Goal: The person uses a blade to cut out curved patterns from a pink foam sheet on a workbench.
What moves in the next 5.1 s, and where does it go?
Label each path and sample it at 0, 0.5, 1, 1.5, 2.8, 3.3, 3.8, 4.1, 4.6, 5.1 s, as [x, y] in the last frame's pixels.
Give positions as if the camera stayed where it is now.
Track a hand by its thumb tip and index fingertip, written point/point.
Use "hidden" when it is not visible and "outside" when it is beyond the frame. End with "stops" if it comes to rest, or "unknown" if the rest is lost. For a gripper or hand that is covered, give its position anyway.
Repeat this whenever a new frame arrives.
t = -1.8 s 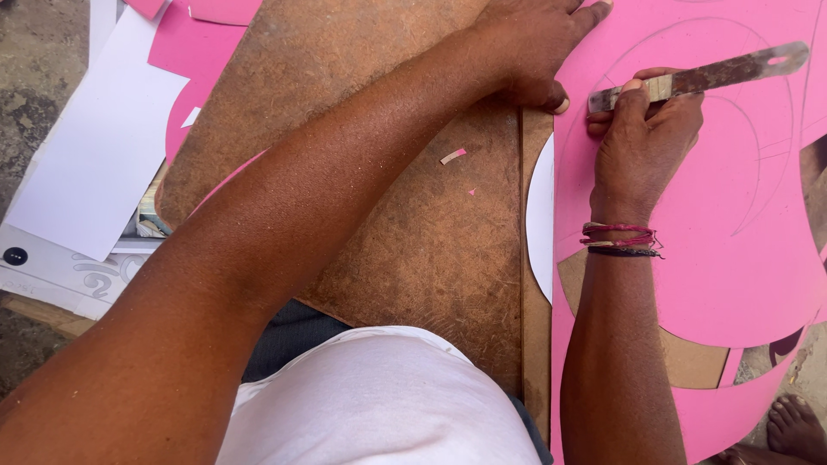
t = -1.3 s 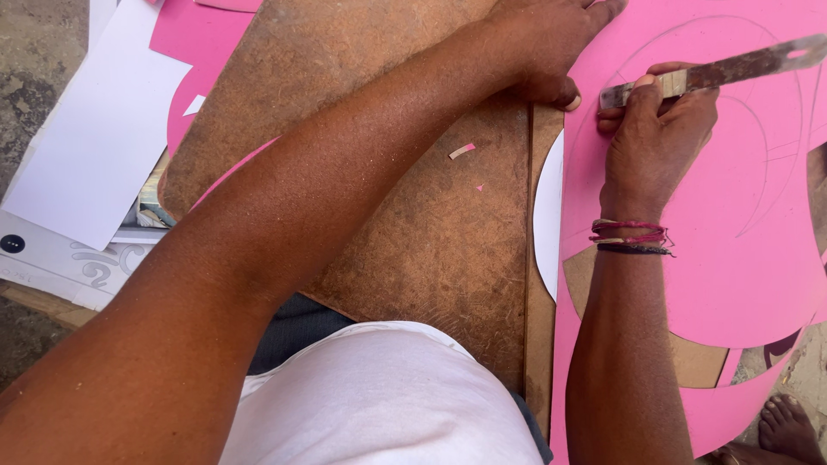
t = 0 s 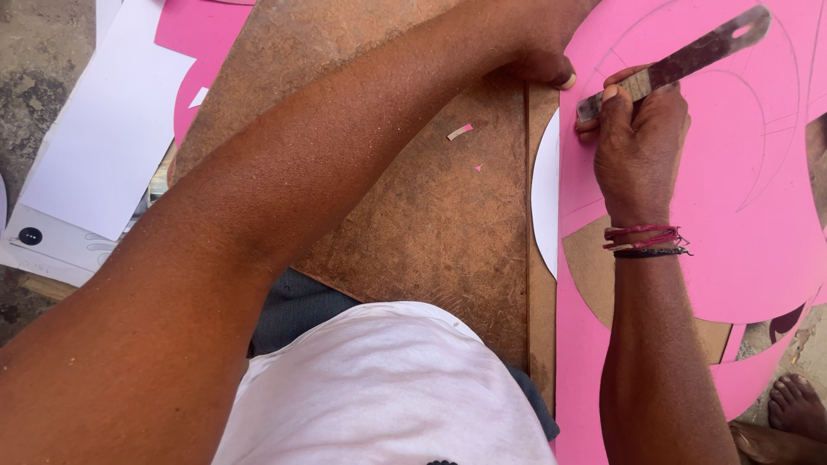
flat metal cutting blade: [672, 66] [661, 86] [657, 110] [647, 127] [631, 162] [623, 183] [626, 190] [628, 222] [687, 59] [688, 39]
left hand: [568, 79]/[577, 14] [572, 75]/[561, 27] [572, 70]/[541, 47] [569, 72]/[540, 51] unknown
right hand: [617, 84]/[609, 84] [612, 102]/[601, 102] [608, 129]/[597, 127] [600, 145]/[590, 141] [587, 172]/[577, 170] [580, 194]/[578, 193] [586, 205]/[580, 205] [592, 216]/[582, 212] [633, 63]/[630, 64] [637, 55]/[631, 50]

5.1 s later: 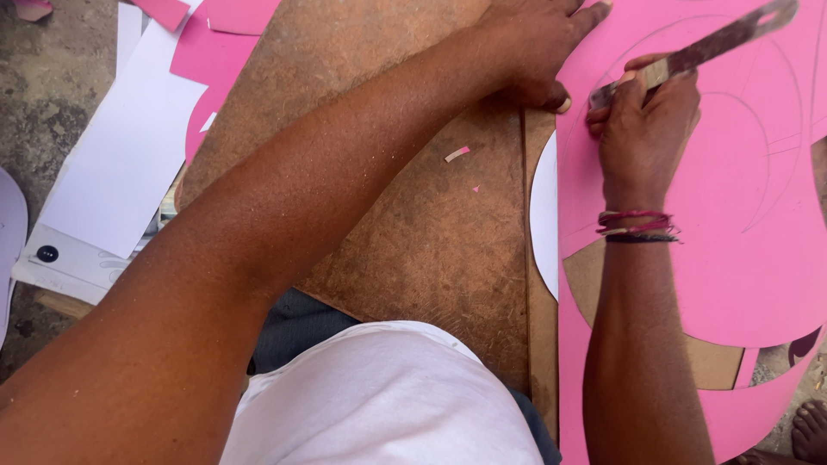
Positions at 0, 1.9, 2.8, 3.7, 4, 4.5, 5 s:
flat metal cutting blade: [691, 56] [629, 174] [642, 260] [694, 63] [693, 63] [657, 44] [625, 106]
left hand: [561, 104]/[598, 3] [557, 101]/[556, 41] [544, 111]/[587, 3] [552, 104]/[582, 14] [554, 111]/[578, 29] [561, 102]/[567, 46] [561, 107]/[566, 41]
right hand: [640, 71]/[634, 66] [590, 191]/[586, 196] [591, 241]/[577, 233] [635, 80]/[648, 65] [632, 80]/[647, 64] [621, 80]/[612, 62] [591, 133]/[579, 141]

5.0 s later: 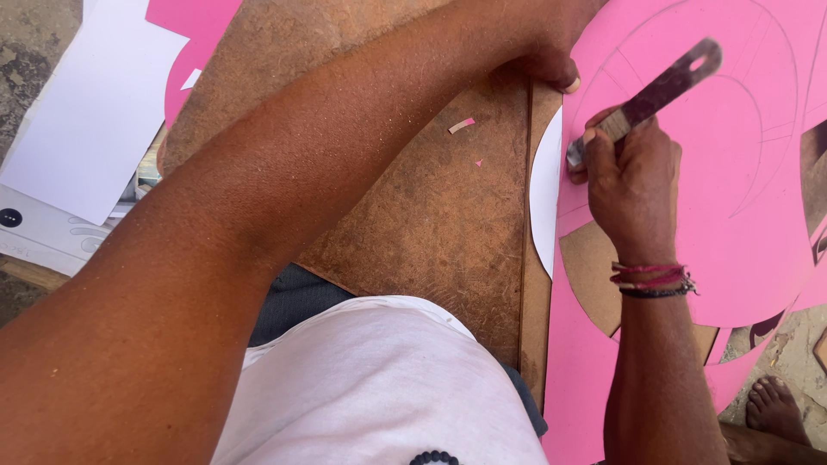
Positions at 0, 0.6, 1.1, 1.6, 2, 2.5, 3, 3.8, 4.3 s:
flat metal cutting blade: [643, 103] [614, 164] [607, 229] [713, 236] [709, 236] [683, 236] [680, 244] [566, 284] [582, 323]
curved pink foam cutout: hidden hidden hidden hidden hidden [608, 160] [613, 160] [543, 181] [506, 196]
left hand: [574, 98]/[583, 27] [579, 111]/[574, 40] [569, 120]/[580, 23] [565, 180]/[620, 70] [554, 190]/[613, 85] [558, 190]/[608, 88] [555, 189]/[622, 80] [538, 181]/[605, 142] [513, 154]/[529, 149]
right hand: [605, 130]/[592, 137] [579, 192]/[581, 189] [574, 234]/[569, 232] [658, 214]/[656, 214] [656, 215]/[655, 216] [628, 220]/[627, 219] [626, 224]/[629, 219] [565, 249]/[571, 235] [572, 280]/[581, 265]

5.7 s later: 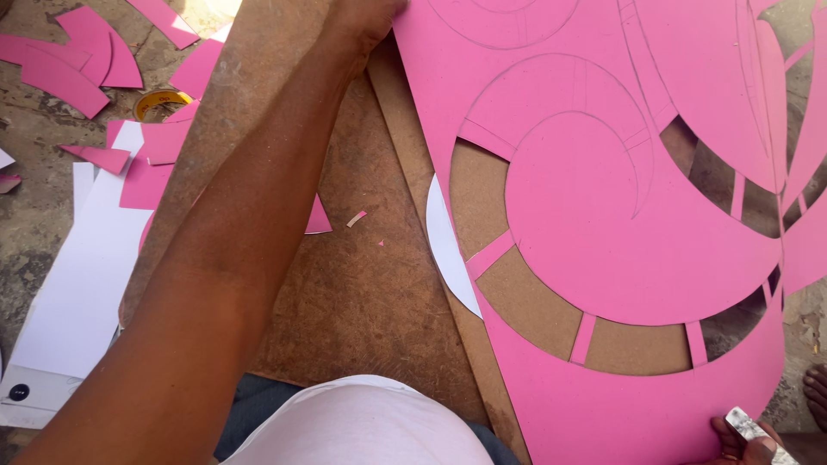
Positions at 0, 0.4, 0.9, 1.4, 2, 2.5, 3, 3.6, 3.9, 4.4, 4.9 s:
flat metal cutting blade: [765, 443] [768, 451] [770, 418] [643, 286] [591, 309] [629, 155] [611, 139] [598, 135] [606, 172] [614, 203] [615, 147]
large pink patterned foam sheet: [620, 174] [598, 190] [583, 206] [567, 236] [542, 258] stops
left hand: [403, 4]/[403, 6] [364, 54]/[362, 3] [350, 111]/[349, 61] [353, 185]/[350, 135] [460, 158]/[464, 121] [494, 184]/[501, 130] [496, 190]/[497, 125] [496, 189]/[497, 122] [494, 189]/[497, 124] [492, 192]/[497, 127] [498, 197]/[499, 130]
right hand: [759, 409]/[732, 394] [785, 436]/[758, 417] [781, 405]/[780, 396] [595, 266]/[595, 255] [557, 291]/[556, 278] [585, 159]/[584, 160] [574, 148]/[569, 147] [570, 158]/[567, 167] [578, 188]/[574, 196] [584, 213]/[578, 215] [576, 156]/[571, 159]

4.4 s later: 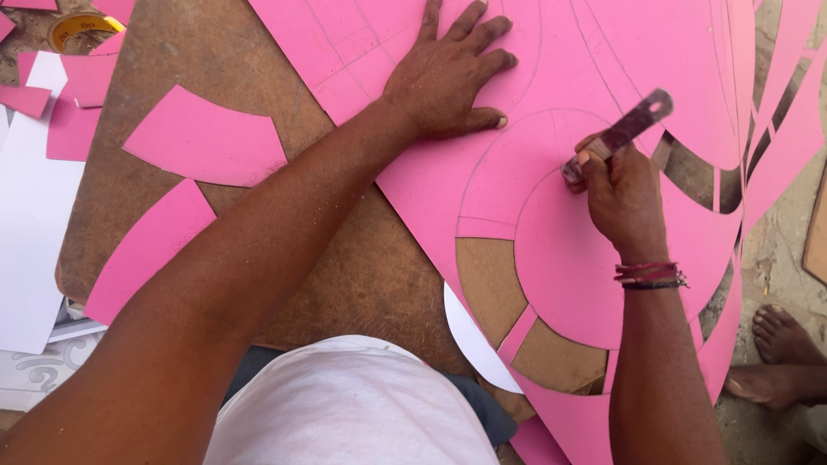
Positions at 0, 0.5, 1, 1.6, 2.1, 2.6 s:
flat metal cutting blade: [618, 136] [624, 80] [608, 69] [683, 162] [641, 172] [643, 159]
right hand: [589, 145]/[581, 148] [586, 89]/[580, 92] [583, 88]/[574, 91] [623, 150]/[624, 142] [605, 168]/[613, 161] [600, 159]/[604, 152]

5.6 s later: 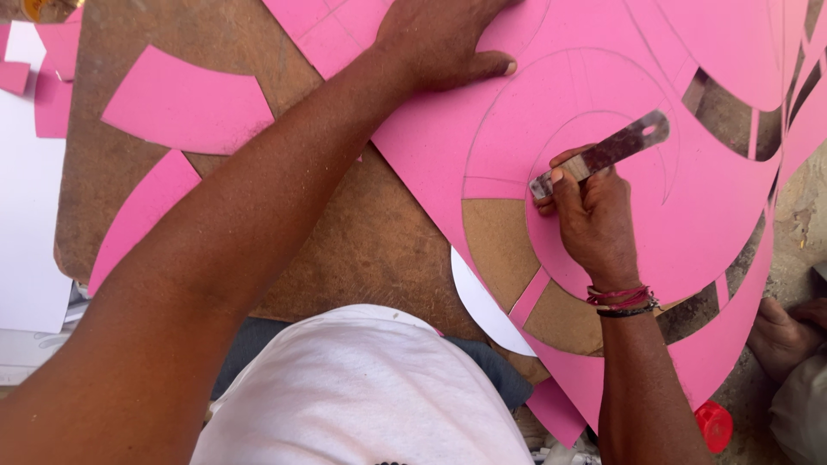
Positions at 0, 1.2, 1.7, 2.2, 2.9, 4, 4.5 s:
flat metal cutting blade: [600, 156] [651, 115] [621, 137] [599, 155] [605, 168] [657, 61] [648, 53]
right hand: [562, 169]/[557, 165] [604, 115]/[603, 116] [573, 145]/[571, 148] [561, 168]/[554, 171] [564, 174]/[560, 172] [611, 64]/[617, 52] [602, 60]/[605, 50]

